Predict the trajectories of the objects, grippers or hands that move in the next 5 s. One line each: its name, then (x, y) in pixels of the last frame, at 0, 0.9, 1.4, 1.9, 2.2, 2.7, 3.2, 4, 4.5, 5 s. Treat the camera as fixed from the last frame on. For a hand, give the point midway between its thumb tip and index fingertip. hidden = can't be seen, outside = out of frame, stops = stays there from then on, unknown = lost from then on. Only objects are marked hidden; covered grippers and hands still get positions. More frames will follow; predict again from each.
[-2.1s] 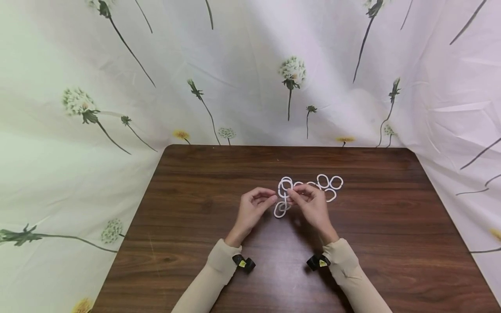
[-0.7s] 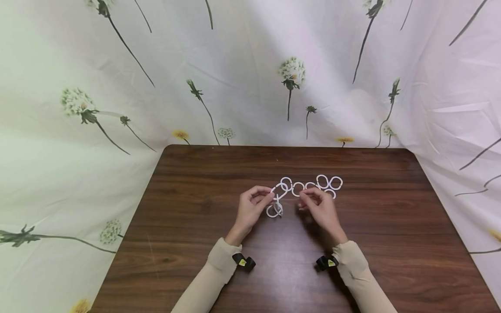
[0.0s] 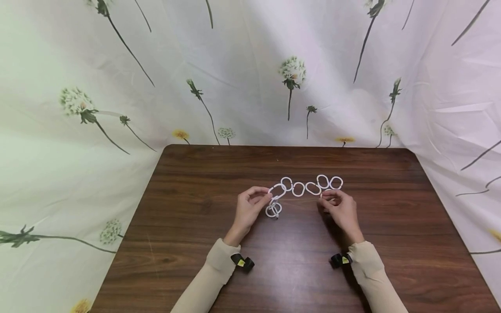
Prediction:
white plastic ring: (328, 196) (328, 196) (328, 196) (328, 196) (329, 195) (324, 192) (312, 191) (299, 187) (291, 187) (289, 189)
right hand: (310, 197) (320, 193) (319, 194) (319, 195) (319, 195) (315, 189) (306, 189) (294, 183) (287, 185) (284, 188)

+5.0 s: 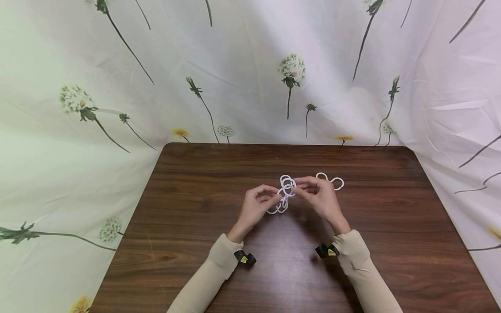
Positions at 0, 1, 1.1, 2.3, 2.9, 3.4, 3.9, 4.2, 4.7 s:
right hand: (284, 185) (285, 189) (285, 189) (284, 192) (284, 192) (287, 190) (293, 188) (303, 186) (322, 183)

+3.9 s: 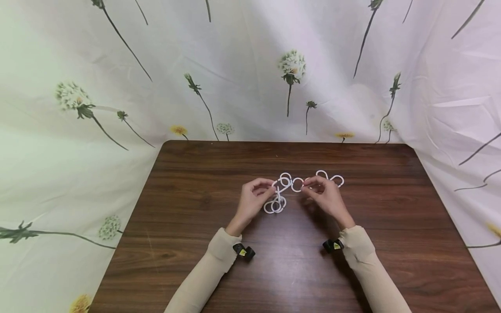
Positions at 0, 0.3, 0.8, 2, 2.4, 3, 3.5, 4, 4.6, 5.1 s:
white plastic ring: (337, 181) (337, 181) (335, 181) (338, 184) (343, 188) (337, 191) (326, 186) (318, 183) (302, 182) (293, 183)
right hand: (293, 187) (303, 184) (322, 181) (325, 181) (328, 189) (328, 188) (320, 185) (314, 183) (298, 183) (289, 185)

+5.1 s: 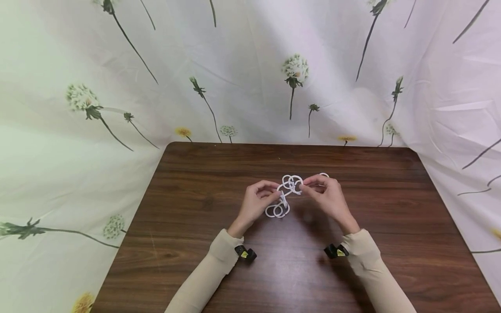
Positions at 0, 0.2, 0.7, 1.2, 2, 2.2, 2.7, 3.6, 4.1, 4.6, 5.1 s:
white plastic ring: (295, 184) (294, 185) (289, 185) (290, 183) (295, 176) (295, 177) (291, 179) (289, 184) (286, 186) stops
right hand: (291, 187) (289, 187) (286, 189) (286, 188) (290, 181) (289, 181) (287, 184) (290, 182) (309, 172) (313, 171) (317, 176)

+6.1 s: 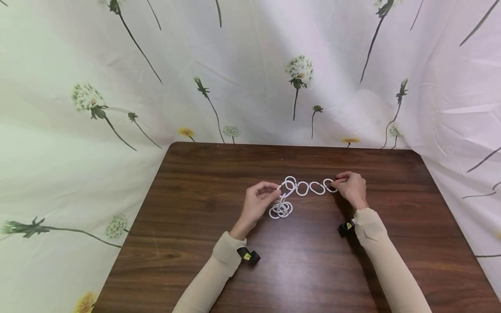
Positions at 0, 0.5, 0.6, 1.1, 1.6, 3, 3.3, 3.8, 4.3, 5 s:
white plastic ring: (330, 185) (332, 186) (334, 188) (333, 184) (335, 183) (321, 176) (315, 175) (309, 176) (302, 180) (299, 182)
left hand: (270, 190) (269, 190) (269, 190) (271, 190) (272, 189) (275, 188) (276, 187) (276, 185) stops
right hand: (325, 180) (324, 183) (324, 183) (328, 180) (327, 177) (314, 174) (309, 173) (304, 174) (296, 177) (293, 180)

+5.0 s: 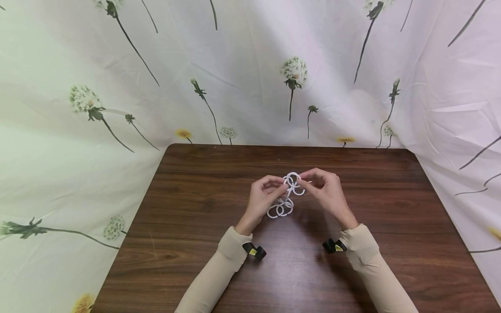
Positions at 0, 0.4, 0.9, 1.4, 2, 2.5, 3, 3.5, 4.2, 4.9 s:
white plastic ring: (290, 184) (291, 186) (290, 185) (290, 184) (290, 186) (289, 189) (287, 188) (284, 187) (281, 187) (280, 186)
white plastic ring: (294, 180) (291, 181) (293, 175) (296, 171) (295, 171) (294, 173) (291, 174) (288, 173) (283, 174) (281, 173)
left hand: (276, 184) (277, 186) (276, 186) (274, 188) (271, 178) (275, 176) (274, 177) (271, 177) (266, 177) (265, 178)
right hand: (289, 179) (285, 181) (288, 176) (291, 172) (290, 173) (289, 175) (288, 175) (294, 173) (304, 177) (306, 185)

